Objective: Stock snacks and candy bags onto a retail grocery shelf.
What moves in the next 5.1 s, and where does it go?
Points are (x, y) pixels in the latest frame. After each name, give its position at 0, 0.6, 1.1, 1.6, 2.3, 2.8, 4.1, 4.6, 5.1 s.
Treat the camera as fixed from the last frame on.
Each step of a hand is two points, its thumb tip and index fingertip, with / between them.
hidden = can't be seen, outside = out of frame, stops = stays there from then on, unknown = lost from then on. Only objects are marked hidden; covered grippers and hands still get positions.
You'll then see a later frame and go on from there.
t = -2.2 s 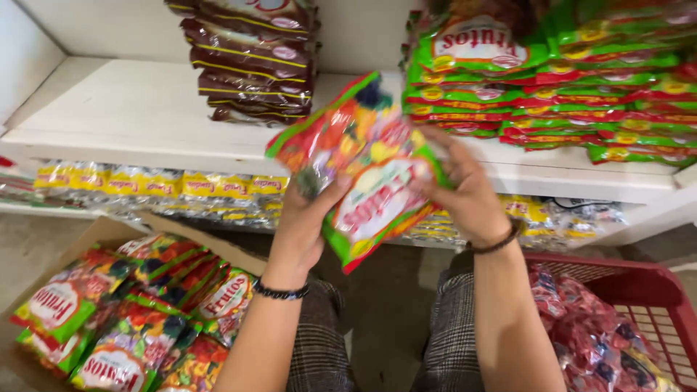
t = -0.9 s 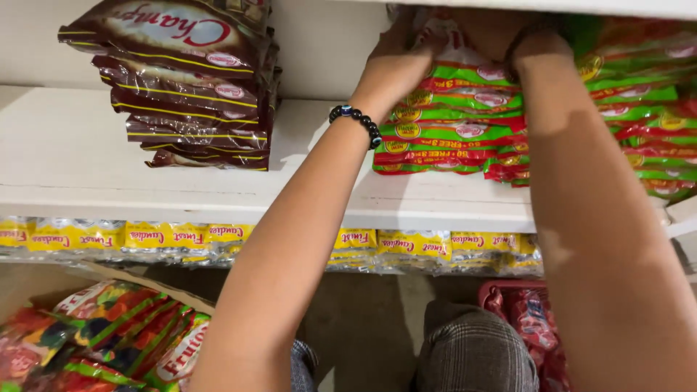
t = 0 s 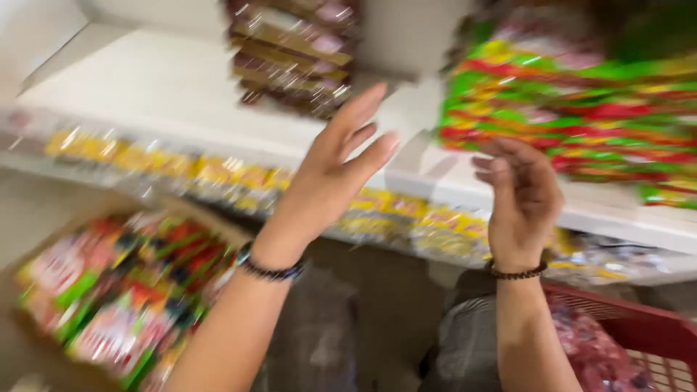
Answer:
Frutos candy bag: (193, 357) (193, 357) (195, 355) (206, 356) (318, 242) (315, 233) (389, 243) (548, 23) (494, 22)
left hand: (391, 139)/(379, 87) (175, 368)/(156, 355) outside/(189, 379) outside (298, 277)/(284, 247) (293, 287)/(277, 254) (362, 286)/(324, 222) (471, 1)/outside (454, 3)/outside
right hand: (507, 155)/(505, 143) (193, 335)/(182, 329) (242, 363)/(232, 354) (260, 339)/(219, 321) (396, 266)/(396, 248) (414, 258)/(404, 255) (437, 257)/(454, 206) (596, 52)/(627, 13) (509, 24)/(523, 15)

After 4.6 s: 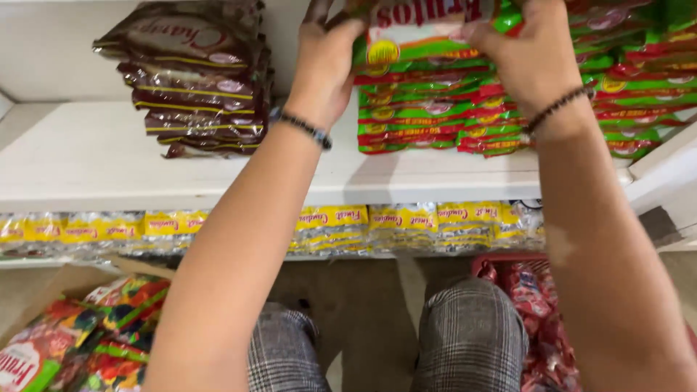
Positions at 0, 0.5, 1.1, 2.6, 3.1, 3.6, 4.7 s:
Frutos candy bag: (427, 24) (393, 29) (395, 25) hidden hidden hidden hidden
Frutos candy bag: outside outside outside outside outside outside (227, 359)
left hand: (361, 19)/outside (355, 22)/outside (387, 16)/(375, 1) outside outside outside outside
right hand: (467, 40)/(478, 6) (403, 29)/(413, 19) (398, 21)/(400, 10) unknown

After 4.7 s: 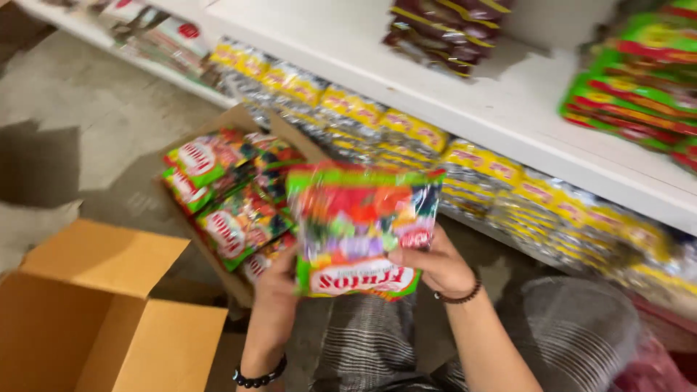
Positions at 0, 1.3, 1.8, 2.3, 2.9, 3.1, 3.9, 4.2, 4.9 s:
Frutos candy bag: (363, 231) outside outside outside hidden hidden hidden hidden hidden
Frutos candy bag: (318, 216) (318, 216) (318, 216) (318, 216) (318, 216) (312, 219) (303, 225) (297, 226) (398, 171)
left hand: (304, 268)/(318, 250) outside outside outside (370, 219)/(358, 194) (282, 276)/(274, 263) (298, 245)/(296, 254) (300, 243)/(287, 247) (363, 207)/(359, 178)
right hand: (394, 254)/(385, 218) outside outside outside (396, 189)/(391, 175) (275, 211)/(269, 201) (300, 277)/(301, 272) (304, 282)/(304, 277) (453, 185)/(452, 154)

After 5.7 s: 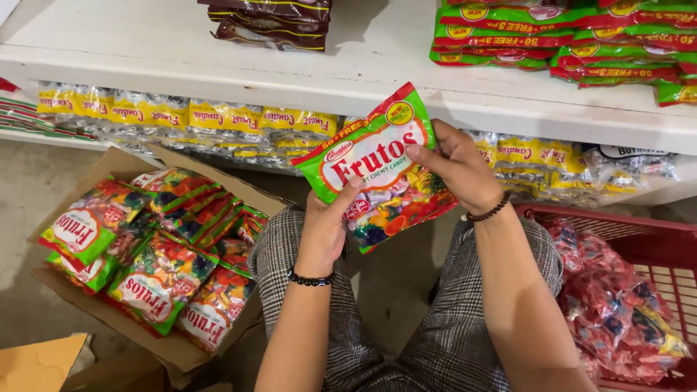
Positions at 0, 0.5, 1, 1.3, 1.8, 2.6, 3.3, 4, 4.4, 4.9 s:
Frutos candy bag: (376, 169) (373, 170) (373, 170) (374, 170) (374, 171) (374, 171) (375, 178) (382, 186) (387, 188) (408, 239)
left hand: (357, 181)/(358, 161) (357, 180)/(353, 160) (356, 179)/(353, 161) (358, 178)/(356, 161) (358, 179)/(354, 161) (356, 179)/(353, 161) (323, 172)/(331, 165) (332, 175)/(344, 172) (336, 175)/(348, 172) (356, 180)/(400, 208)
right hand: (409, 151)/(404, 141) (405, 151)/(402, 143) (404, 152)/(400, 142) (405, 151)/(402, 141) (404, 152)/(402, 146) (403, 153)/(398, 144) (404, 150)/(397, 146) (414, 138)/(405, 138) (416, 134)/(405, 139) (401, 204)/(402, 205)

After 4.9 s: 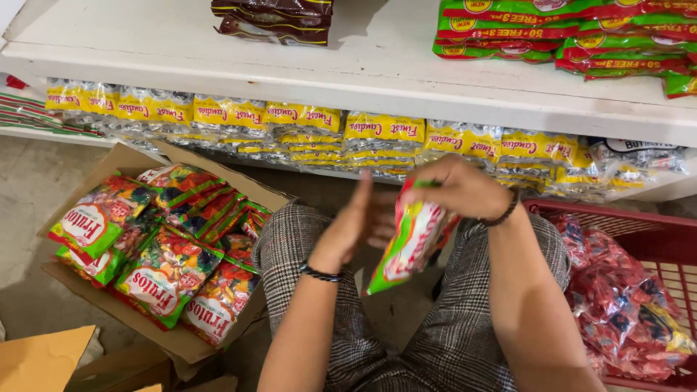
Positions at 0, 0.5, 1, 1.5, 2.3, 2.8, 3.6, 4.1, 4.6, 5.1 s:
Frutos candy bag: (414, 234) (424, 258) (407, 193) (393, 176) (406, 111) outside outside outside outside hidden
left hand: (361, 173)/(406, 202) (361, 184)/(399, 198) (354, 192)/(369, 181) (343, 179)/(362, 165) (329, 109)/(362, 90) outside outside outside outside outside
right hand: (407, 198)/(407, 199) (363, 281)/(360, 263) (474, 119)/(480, 101) (429, 141)/(416, 139) (459, 157)/(451, 131) outside outside outside outside unknown

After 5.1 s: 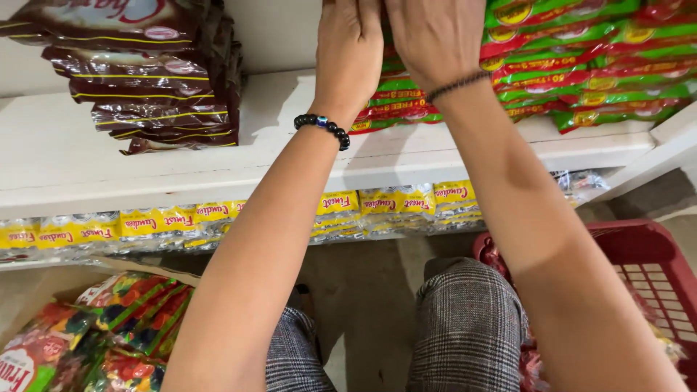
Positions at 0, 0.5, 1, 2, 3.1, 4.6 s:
Frutos candy bag: outside outside outside outside (141, 385) hidden
left hand: outside (370, 10)/outside (228, 254)/(187, 215) outside outside unknown

